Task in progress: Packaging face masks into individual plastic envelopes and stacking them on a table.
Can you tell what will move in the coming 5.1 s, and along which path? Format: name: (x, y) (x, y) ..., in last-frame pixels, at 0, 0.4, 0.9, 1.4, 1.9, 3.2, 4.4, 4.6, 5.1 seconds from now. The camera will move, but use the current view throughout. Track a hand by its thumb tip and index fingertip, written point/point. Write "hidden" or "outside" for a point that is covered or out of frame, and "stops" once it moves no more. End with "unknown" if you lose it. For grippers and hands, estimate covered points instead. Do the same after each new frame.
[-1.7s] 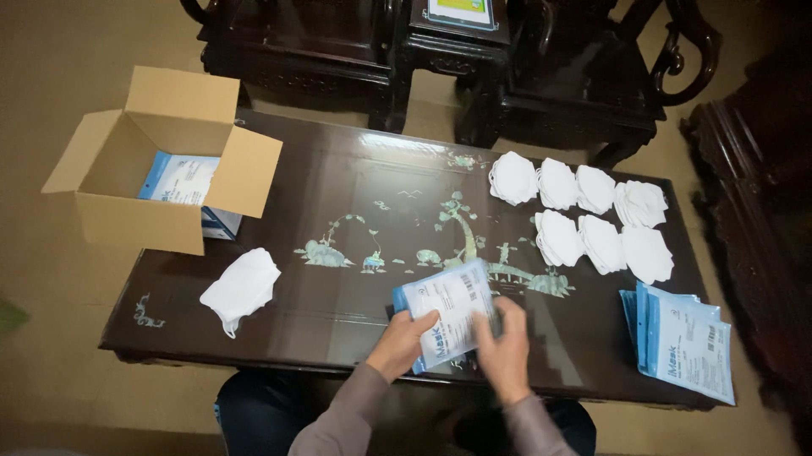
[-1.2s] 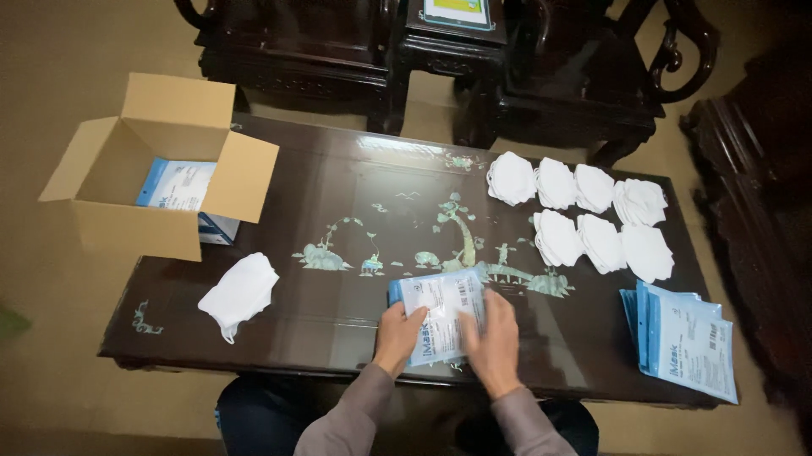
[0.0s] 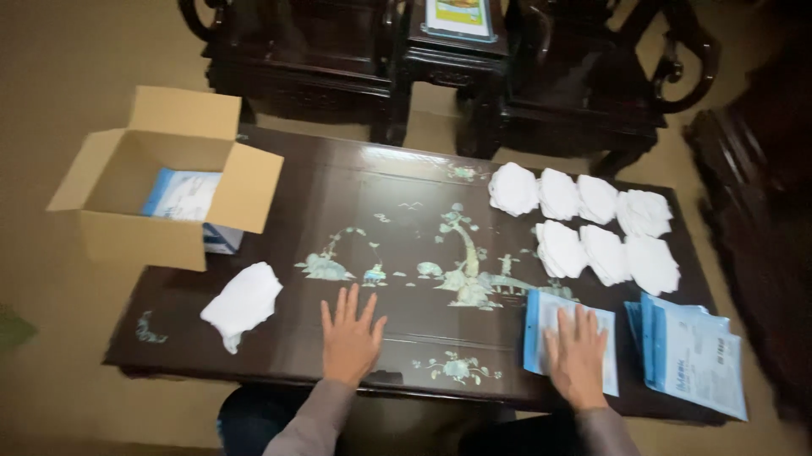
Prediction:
blue and clear plastic mask envelope: (570, 341) (573, 343) (573, 343) (573, 343) (573, 343) (573, 343) (507, 332) (504, 332) (486, 335)
white face mask: (242, 301) (242, 301) (251, 295) (293, 297) (414, 315) (411, 331) (452, 343) (458, 347) (447, 336)
left hand: (383, 321)/(374, 294) (360, 315)/(363, 301) (249, 307)/(214, 295) (288, 305)/(288, 303) (405, 299)/(395, 296) (374, 297)/(411, 298) (453, 332)/(458, 336) (460, 339)/(465, 342) (454, 344)/(463, 340)
right hand: (547, 337)/(559, 313) (438, 337)/(446, 306) (439, 337)/(449, 308) (437, 337)/(447, 310) (422, 329)/(422, 327) (429, 325)/(432, 323) (479, 350)/(481, 348) (483, 346)/(488, 336) (462, 357)/(467, 361)

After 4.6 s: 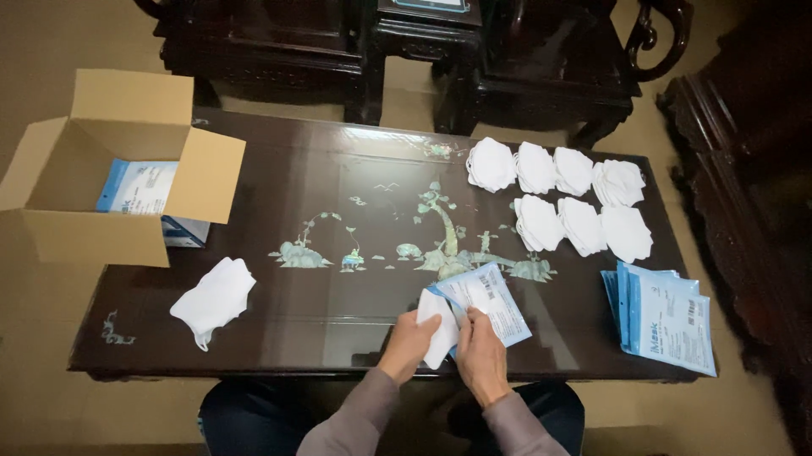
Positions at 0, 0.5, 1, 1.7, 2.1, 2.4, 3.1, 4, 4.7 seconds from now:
blue and clear plastic mask envelope: (483, 308) (465, 312) (445, 320) (431, 319) (429, 318) (429, 319) (562, 313) stops
white face mask: (214, 298) (214, 298) (214, 298) (214, 298) (214, 298) (214, 298) (214, 298) (227, 286) (374, 316)
left hand: (440, 317)/(445, 320) (434, 322)/(443, 318) (432, 314)/(442, 312) (409, 309)/(406, 320) (411, 314)/(387, 283) (408, 318)/(405, 291) (361, 302)/(347, 275) (230, 302)/(201, 289) (362, 313)/(359, 313)
right hand: (463, 322)/(468, 312) (442, 335)/(447, 338) (437, 344)/(440, 325) (461, 318)/(465, 296) (423, 322)/(433, 293) (417, 322)/(427, 293) (533, 308)/(545, 284) (426, 312)/(440, 284) (428, 295)/(417, 280)

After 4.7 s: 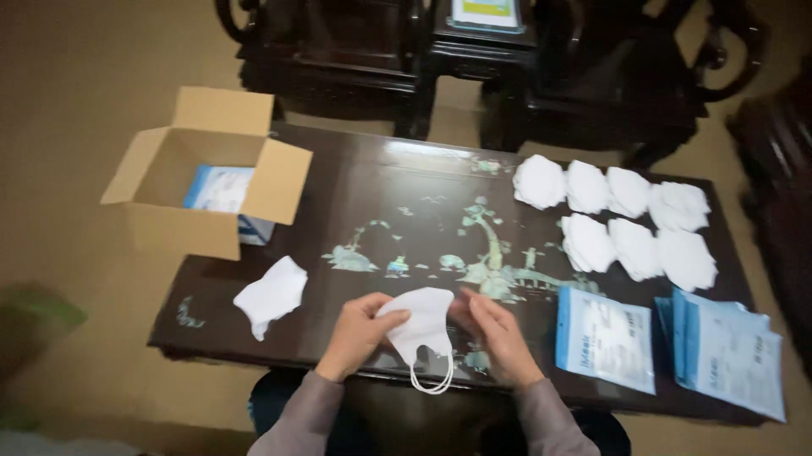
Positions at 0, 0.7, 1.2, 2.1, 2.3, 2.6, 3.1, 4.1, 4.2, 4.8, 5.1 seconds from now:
blue and clear plastic mask envelope: (605, 338) (605, 338) (605, 338) (606, 333) (608, 335) (554, 323) (522, 316) (482, 324) (473, 328) (464, 314) (468, 320)
white face mask: (417, 319) (450, 291) (451, 326) (444, 321) (446, 322) (468, 332) (477, 335) hidden hidden hidden hidden
left hand: (407, 315)/(404, 314) (442, 310)/(436, 307) (440, 328)/(442, 311) (440, 309)/(442, 311) (441, 309)/(443, 308) (466, 320)/(468, 321) (479, 325)/(482, 333) (476, 321)/(485, 319) (468, 321)/(478, 318) (452, 306)/(431, 319) (453, 313)/(450, 282)
right hand: (472, 304)/(461, 289) (457, 313)/(456, 312) (456, 317)/(457, 312) (563, 331)/(590, 323) (570, 335)/(584, 330) (521, 334)/(529, 337) (499, 334)/(505, 320) (465, 351)/(471, 341) (502, 334)/(512, 320) (491, 315)/(505, 295) (458, 321)/(467, 294)

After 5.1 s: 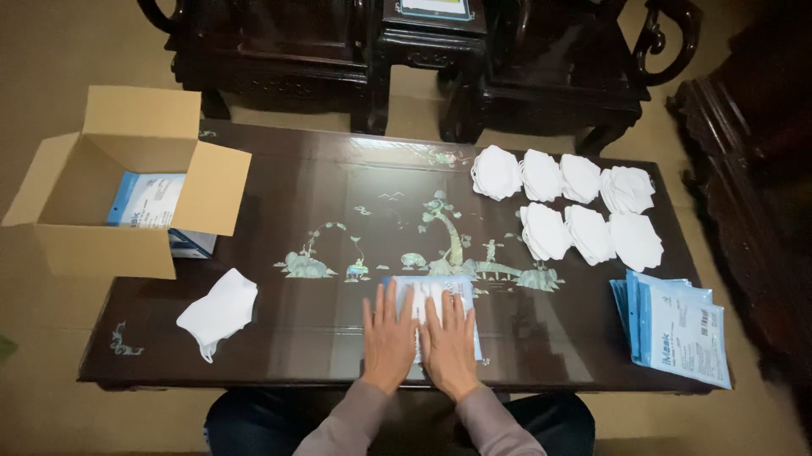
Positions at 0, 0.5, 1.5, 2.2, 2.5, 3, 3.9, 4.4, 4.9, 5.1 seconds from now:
blue and clear plastic mask envelope: (430, 326) (521, 317) (558, 323) stops
white face mask: (218, 308) (218, 308) (218, 308) (229, 307) (367, 333) (408, 292) (409, 331) (398, 321) (401, 326) (401, 327)
left hand: (415, 319)/(410, 287) (359, 317)/(346, 289) (311, 301)/(306, 283) (226, 319)/(222, 310) (354, 318)/(354, 316) (404, 309)/(395, 307) (394, 321)/(400, 316) (403, 313)/(403, 314) (402, 319)/(404, 320) (403, 320)/(404, 319)
right hand: (421, 327)/(429, 297) (515, 324)/(521, 298) (436, 324)/(447, 295) (435, 325)/(446, 296) (429, 312)/(412, 300) (419, 302)/(421, 311) (420, 315)/(419, 310) (413, 315)/(415, 314) (515, 327)/(543, 314) (529, 328)/(535, 329)

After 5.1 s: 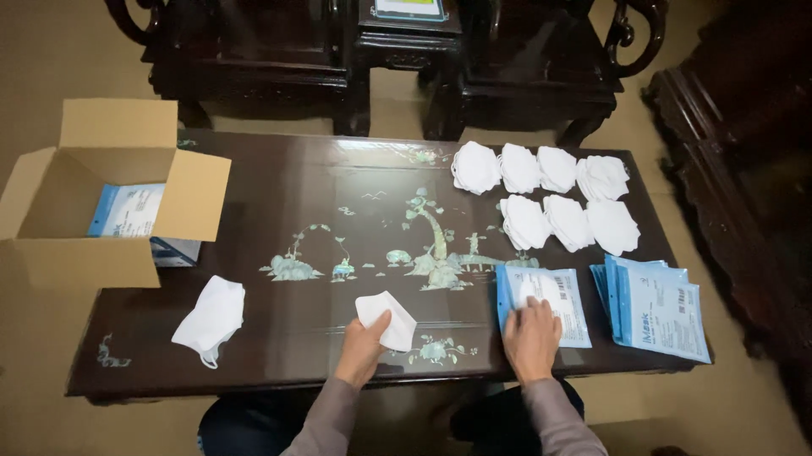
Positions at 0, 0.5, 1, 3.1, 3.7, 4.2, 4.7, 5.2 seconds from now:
blue and clear plastic mask envelope: (543, 307) (472, 307) (457, 314) (541, 308) stops
white face mask: (387, 320) (423, 333) (433, 319) hidden hidden hidden hidden hidden
white face mask: (211, 315) (211, 315) (211, 315) (211, 315) (217, 304) (345, 311) (396, 285) (398, 326)
left hand: (388, 314)/(390, 313) (424, 323)/(424, 335) (424, 301)/(446, 311) (347, 309)/(332, 285) (230, 316)/(186, 312) (328, 311)/(325, 308) (391, 304)/(382, 302) (392, 325)/(389, 310)
right hand: (511, 314)/(518, 316) (454, 331)/(459, 318) (441, 338)/(448, 341) (497, 307)/(500, 285) (423, 319)/(429, 294) (422, 298)/(418, 280) (403, 303)/(403, 306) (422, 306)/(412, 304)

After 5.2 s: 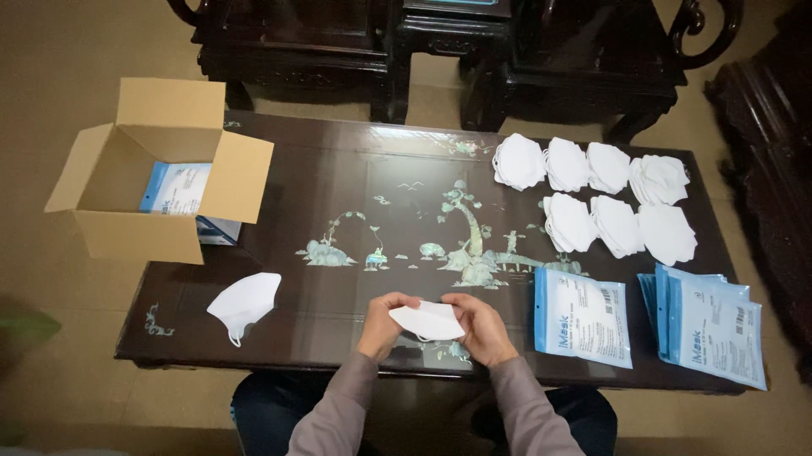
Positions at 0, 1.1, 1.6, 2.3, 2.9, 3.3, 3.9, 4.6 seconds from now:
blue and clear plastic mask envelope: (582, 317) (586, 317) (509, 309) (495, 315) (465, 321) (456, 312) (482, 313) (582, 316)
white face mask: (428, 320) (425, 316) (461, 330) (456, 315) hidden hidden hidden hidden
left hand: (422, 319)/(420, 304) (419, 304)/(423, 305) (458, 315)/(462, 318) (461, 314)/(466, 322) (451, 312)/(458, 310) (443, 304)/(419, 320) (419, 302)/(411, 277) (375, 298)/(366, 277)
right hand: (454, 302)/(443, 299) (547, 316)/(564, 314) (486, 329)/(488, 324) (470, 331)/(477, 335) (505, 312)/(505, 300) (484, 307)/(499, 286) (474, 311)/(482, 284) (473, 312)/(477, 282)

